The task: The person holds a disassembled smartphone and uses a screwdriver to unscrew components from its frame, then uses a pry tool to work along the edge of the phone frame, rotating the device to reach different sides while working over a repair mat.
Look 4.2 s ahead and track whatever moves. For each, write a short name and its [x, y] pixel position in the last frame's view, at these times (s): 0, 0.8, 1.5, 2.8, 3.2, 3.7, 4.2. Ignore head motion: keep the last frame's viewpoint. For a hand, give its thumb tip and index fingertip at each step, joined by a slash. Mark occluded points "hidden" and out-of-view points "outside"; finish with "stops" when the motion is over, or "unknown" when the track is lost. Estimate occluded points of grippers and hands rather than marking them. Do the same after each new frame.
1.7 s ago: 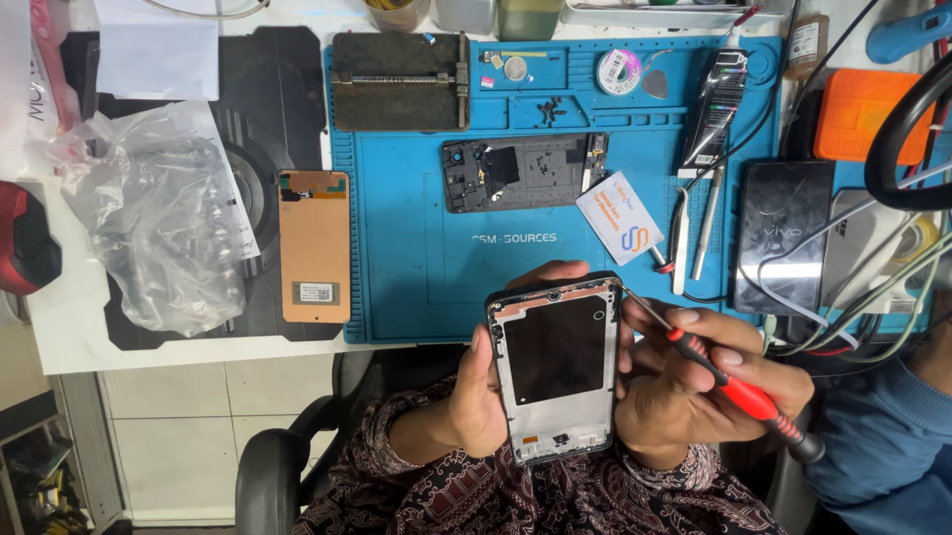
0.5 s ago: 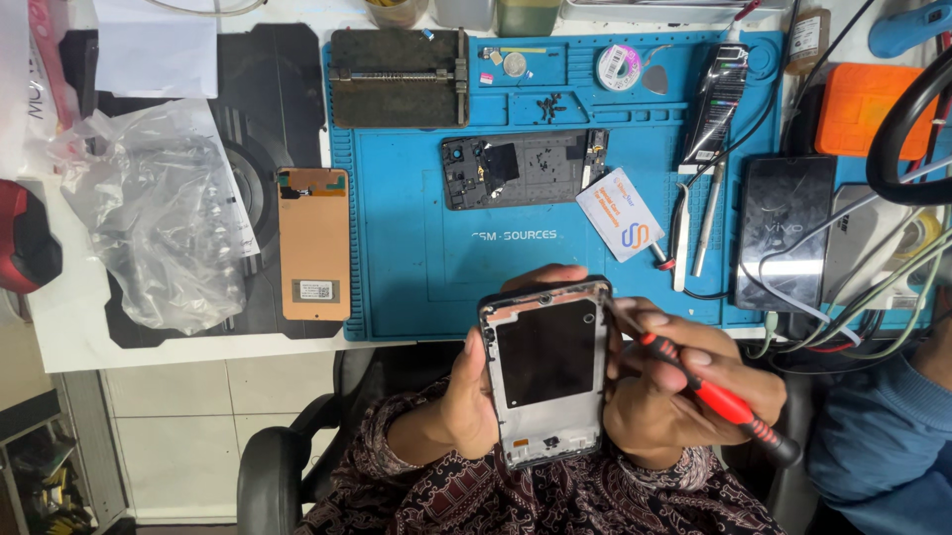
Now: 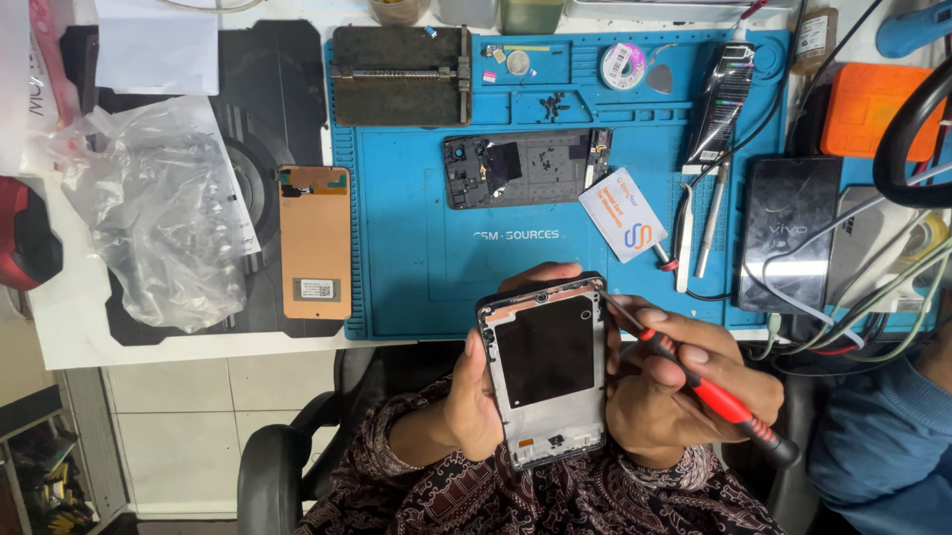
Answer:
red and black screwdriver: [699, 383] [690, 381] [702, 389] [700, 385] [700, 387] [685, 407] [697, 438]
right hand: [663, 369]/[706, 355] [652, 365]/[693, 347] [667, 369]/[709, 367] [671, 370]/[706, 358] [669, 366]/[705, 360] [641, 370]/[690, 370] [659, 397]/[708, 398]

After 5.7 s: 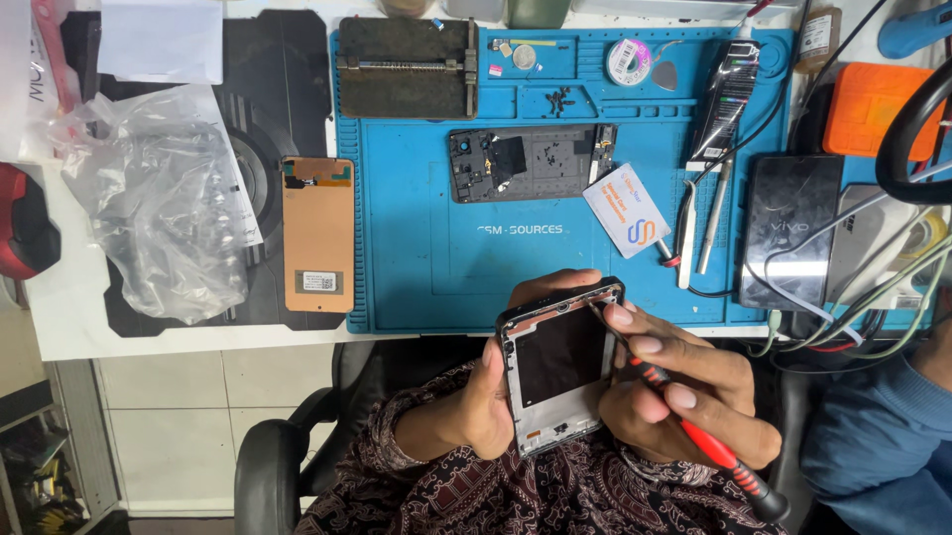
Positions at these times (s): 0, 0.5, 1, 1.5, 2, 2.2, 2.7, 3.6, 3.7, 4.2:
disassembled smartphone frame: [558, 369] [560, 369] [563, 365] [563, 366] [561, 364] [564, 369] [550, 353] [537, 390] [538, 386] [536, 370]
red and black screwdriver: [686, 424] [686, 425] [702, 416] [682, 425] [690, 419] [717, 418] [732, 352] [723, 234] [716, 229] [685, 239]
left hand: [485, 332]/[581, 279] [486, 335]/[587, 282] [493, 323]/[588, 272] [493, 331]/[590, 275] [492, 323]/[585, 272] [497, 330]/[587, 275] [504, 327]/[586, 261] [507, 328]/[599, 296] [506, 321]/[602, 298] [492, 304]/[593, 279]
right hand: [645, 396]/[698, 389] [650, 401]/[703, 391] [669, 365]/[715, 379] [638, 390]/[695, 389] [652, 368]/[701, 372] [684, 363]/[726, 375] [656, 315]/[716, 302] [657, 274]/[675, 259] [654, 272]/[673, 259] [640, 282]/[640, 265]

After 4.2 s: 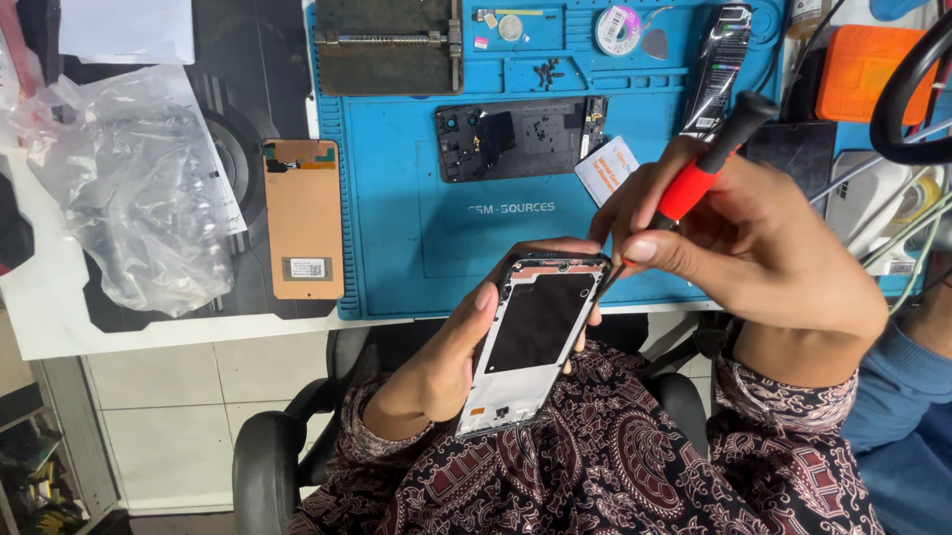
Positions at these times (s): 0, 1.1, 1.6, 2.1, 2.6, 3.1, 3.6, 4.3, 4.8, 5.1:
disassembled smartphone frame: [531, 342] [480, 232] [484, 224] [484, 228] [507, 283] [503, 306] [497, 311] [493, 317] stops
red and black screwdriver: [680, 201] hidden hidden hidden [760, 46] [701, 74] [678, 86] [663, 129] [683, 133] [687, 155]
left hand: [483, 275]/[587, 249] [409, 166]/[491, 118] [413, 157]/[492, 107] [412, 163]/[500, 110] [425, 221]/[547, 167] [435, 236]/[554, 206] [435, 231]/[552, 219] [445, 245]/[551, 244] stops

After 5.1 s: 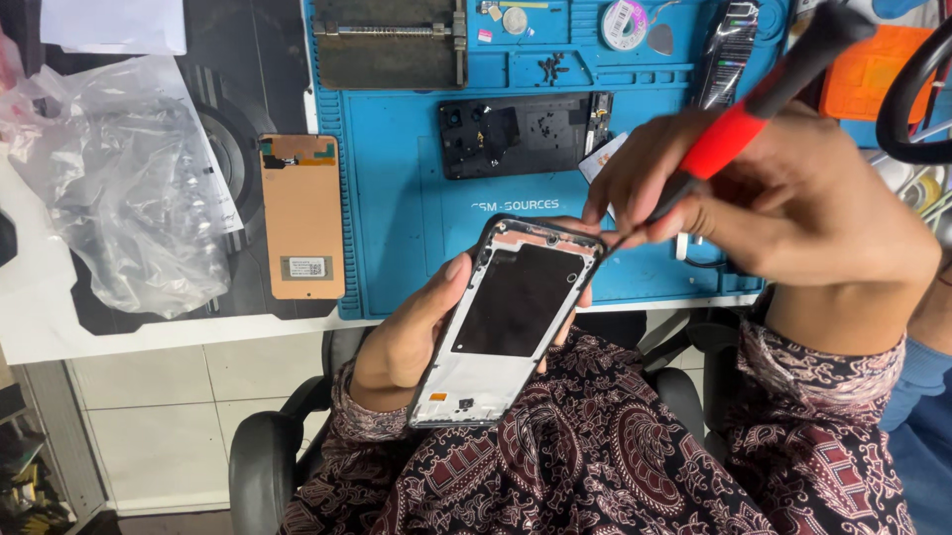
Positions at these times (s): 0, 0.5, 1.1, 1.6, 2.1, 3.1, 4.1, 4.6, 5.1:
disassembled smartphone frame: [506, 321] [502, 320] [503, 304] [504, 307] [505, 306] [498, 306] [502, 308] [502, 301] [507, 309]
red and black screwdriver: [714, 155] [701, 155] [693, 144] [712, 112] [704, 110] [707, 114] [667, 194] [670, 186] [718, 131]
left hand: [458, 249]/[564, 244] [457, 239]/[565, 240] [453, 226]/[561, 227] [456, 230]/[555, 224] [459, 234]/[552, 233] [451, 232]/[541, 222] [470, 235]/[553, 230] [464, 228]/[548, 224] [466, 235]/[559, 219]
right hand: [654, 221]/[645, 212] [647, 217]/[641, 212] [633, 217]/[629, 203] [651, 179]/[646, 167] [646, 187]/[644, 168] [640, 180]/[641, 167] [626, 244]/[619, 237] [624, 232]/[616, 224] [647, 200]/[652, 193]

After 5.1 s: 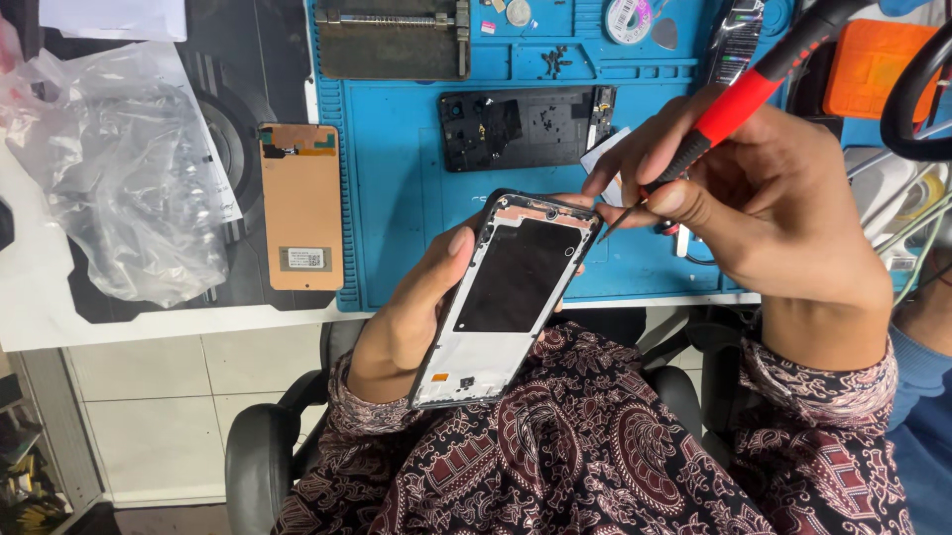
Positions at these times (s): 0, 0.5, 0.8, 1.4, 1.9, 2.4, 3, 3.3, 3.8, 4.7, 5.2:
disassembled smartphone frame: [506, 300] [507, 303] [506, 308] [505, 305] [500, 297] [499, 295] [509, 264] [514, 247] [522, 239] [525, 251] [542, 270]
red and black screwdriver: [720, 122] [714, 133] [703, 158] [694, 170] [687, 172] [669, 190] [692, 137] [656, 180] [697, 126] [702, 150] [742, 99]
left hand: [465, 224]/[559, 210] [468, 231]/[559, 211] [471, 235]/[563, 218] [464, 227]/[564, 217] [459, 218]/[550, 215] [460, 212]/[539, 214] [466, 185]/[551, 204] [475, 170]/[553, 191] [487, 162]/[561, 191] [485, 173]/[567, 186] [505, 213]/[579, 171]
right hand: [648, 191]/[653, 184] [638, 204]/[639, 184] [630, 224]/[631, 209] [627, 230]/[623, 214] [627, 222]/[625, 216] [618, 237]/[615, 237] [617, 214]/[615, 199] [619, 219]/[610, 212] [636, 189]/[627, 173] [639, 202]/[635, 196] [660, 162]/[661, 136]

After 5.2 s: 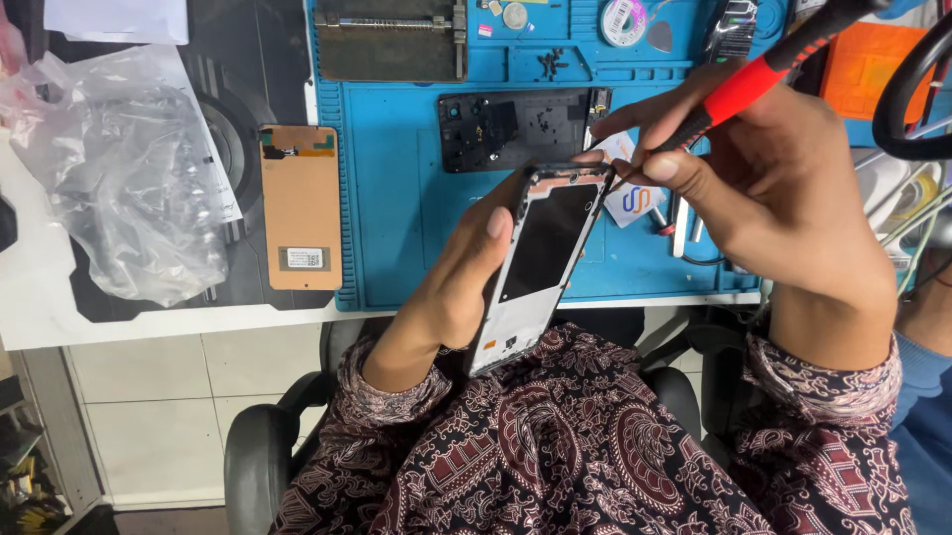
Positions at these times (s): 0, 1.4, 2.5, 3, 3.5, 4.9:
disassembled smartphone frame: [537, 267] [537, 268] [536, 299] [548, 262] [531, 240] [543, 237]
red and black screwdriver: [733, 98] [718, 116] [759, 155] [648, 197] [636, 206] [681, 172]
left hand: [500, 211]/[574, 170] [504, 236]/[563, 170] [507, 266]/[570, 191] [522, 234]/[574, 165] [493, 186]/[565, 132] [499, 183]/[567, 131]
right hand: [653, 160]/[654, 135] [626, 175]/[644, 147] [657, 202]/[677, 168] [596, 229]/[611, 198] [579, 239]/[598, 213] [588, 224]/[608, 200]

